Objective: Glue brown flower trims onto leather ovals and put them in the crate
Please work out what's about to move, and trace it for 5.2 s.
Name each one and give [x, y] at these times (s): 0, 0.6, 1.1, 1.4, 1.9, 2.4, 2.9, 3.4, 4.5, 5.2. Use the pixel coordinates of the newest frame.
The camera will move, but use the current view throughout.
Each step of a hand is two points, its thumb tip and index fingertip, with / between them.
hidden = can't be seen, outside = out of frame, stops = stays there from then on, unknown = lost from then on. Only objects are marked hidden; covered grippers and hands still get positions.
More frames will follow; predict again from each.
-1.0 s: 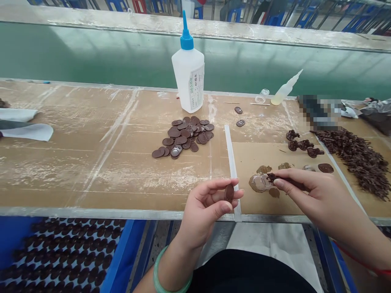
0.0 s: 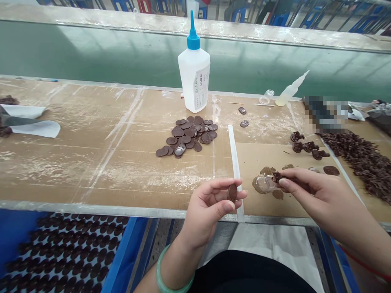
brown leather oval: [232, 193] [232, 193] [230, 190] [231, 190] [231, 189] [230, 189] [232, 190] [231, 191] [244, 203] [279, 225]
brown flower trim: [277, 177] [276, 173] [285, 177] [283, 178] [284, 177] [283, 176] [287, 175] [279, 175] [298, 190] [297, 226]
left hand: [239, 203]/[234, 182] [237, 201]/[234, 183] [234, 197]/[234, 181] [233, 195]/[233, 180] [232, 194]/[233, 179] [227, 192]/[232, 180] [235, 196]/[233, 180] [234, 198]/[233, 182] [255, 221]/[242, 193] [293, 250]/[272, 212]
right hand: [281, 180]/[275, 181] [279, 177]/[276, 179] [288, 180]/[280, 177] [286, 181]/[276, 179] [286, 179]/[278, 177] [284, 176]/[276, 177] [289, 180]/[288, 184] [281, 180]/[280, 184] [297, 196]/[287, 190] [296, 233]/[286, 224]

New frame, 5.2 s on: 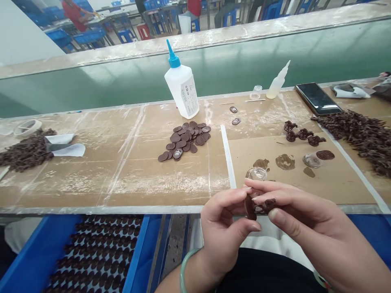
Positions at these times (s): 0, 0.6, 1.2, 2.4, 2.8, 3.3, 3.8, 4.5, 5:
brown leather oval: [249, 208] [254, 210] [256, 211] [250, 198] [251, 200] [255, 210] [259, 213] [260, 207] [262, 204]
brown flower trim: [265, 207] [266, 209] [266, 209] [258, 198] [258, 201] [261, 210] [263, 212] [264, 205] [266, 201]
left hand: [261, 228]/[244, 197] [266, 230]/[249, 199] [270, 234]/[253, 200] [253, 214]/[235, 194] [253, 215]/[237, 196] [257, 230]/[239, 206] [267, 237]/[247, 210] [270, 230]/[253, 204] [269, 225]/[253, 201]
right hand: [265, 213]/[255, 206] [267, 216]/[257, 210] [262, 215]/[252, 211] [256, 200]/[260, 217] [256, 202]/[259, 219] [259, 213]/[258, 231] [263, 217]/[260, 232] [265, 212]/[258, 222] [268, 207]/[258, 216]

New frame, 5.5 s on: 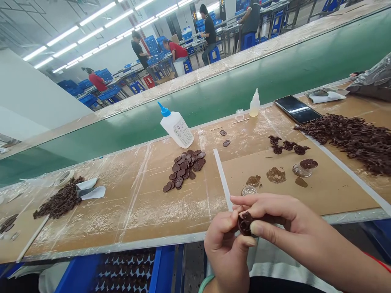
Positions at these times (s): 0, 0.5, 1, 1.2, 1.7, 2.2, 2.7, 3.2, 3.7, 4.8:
brown leather oval: [245, 224] [246, 221] [249, 221] [248, 222] [249, 221] [249, 215] [249, 202] [282, 132] stops
brown flower trim: [247, 221] [248, 219] [252, 219] [250, 220] [252, 219] [252, 212] [256, 197] [282, 129] stops
glue-marked brown leather oval: [226, 143] [226, 143] [226, 143] [226, 143] [226, 143] [226, 143] [226, 143] [226, 143] [226, 143] [237, 135]
left hand: [253, 243]/[239, 222] [253, 240]/[240, 222] [253, 240]/[242, 222] [256, 241]/[243, 224] [253, 238]/[242, 221] [255, 233]/[243, 214] [225, 206]/[236, 195] [226, 187]/[225, 190] [190, 180]/[189, 191] [241, 134]/[237, 138]
right hand: [248, 226]/[244, 233] [249, 225]/[246, 231] [249, 223]/[247, 229] [252, 225]/[248, 230] [252, 225]/[249, 230] [252, 215]/[255, 228] [257, 203]/[254, 212] [278, 129]/[282, 131] [311, 120]/[303, 122] [315, 111]/[304, 117]

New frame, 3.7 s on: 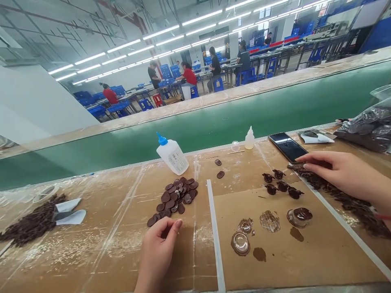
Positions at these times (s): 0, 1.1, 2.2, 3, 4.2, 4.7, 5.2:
glue-marked brown leather oval: [221, 174] [232, 172] [266, 183] [266, 185] [218, 162] stops
left hand: [179, 219]/[177, 231] [237, 171]/[233, 174] [270, 175]/[252, 173] [260, 177]/[253, 176] [187, 210]/[187, 200] [182, 194]/[182, 193] [190, 211]/[179, 210]
right hand: [305, 165]/[297, 165] [306, 164]/[296, 166] [266, 170]/[262, 177] [272, 179]/[266, 177] unknown

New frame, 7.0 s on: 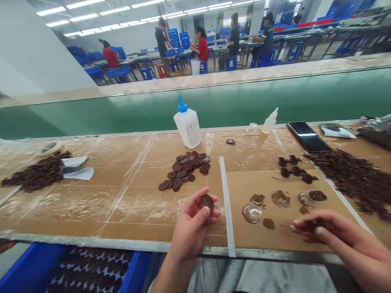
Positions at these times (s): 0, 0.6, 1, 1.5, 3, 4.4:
brown leather oval: [208, 203] [214, 208] [233, 236] [243, 280] [227, 235] [228, 238]
brown flower trim: hidden [284, 209] [277, 261] [250, 275] [264, 204] [265, 206]
left hand: [211, 207]/[206, 192] [223, 215]/[216, 195] [239, 261]/[242, 225] outside [231, 254]/[230, 224] [238, 266]/[232, 227]

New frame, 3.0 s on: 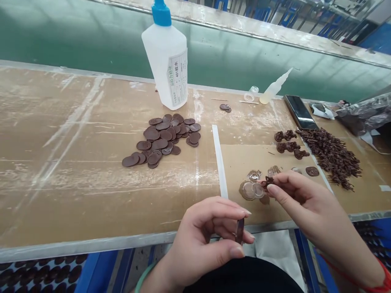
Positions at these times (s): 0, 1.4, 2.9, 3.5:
left hand: [247, 256]/[245, 218] [256, 268]/[251, 223] [253, 260]/[249, 221] [253, 260]/[249, 222]

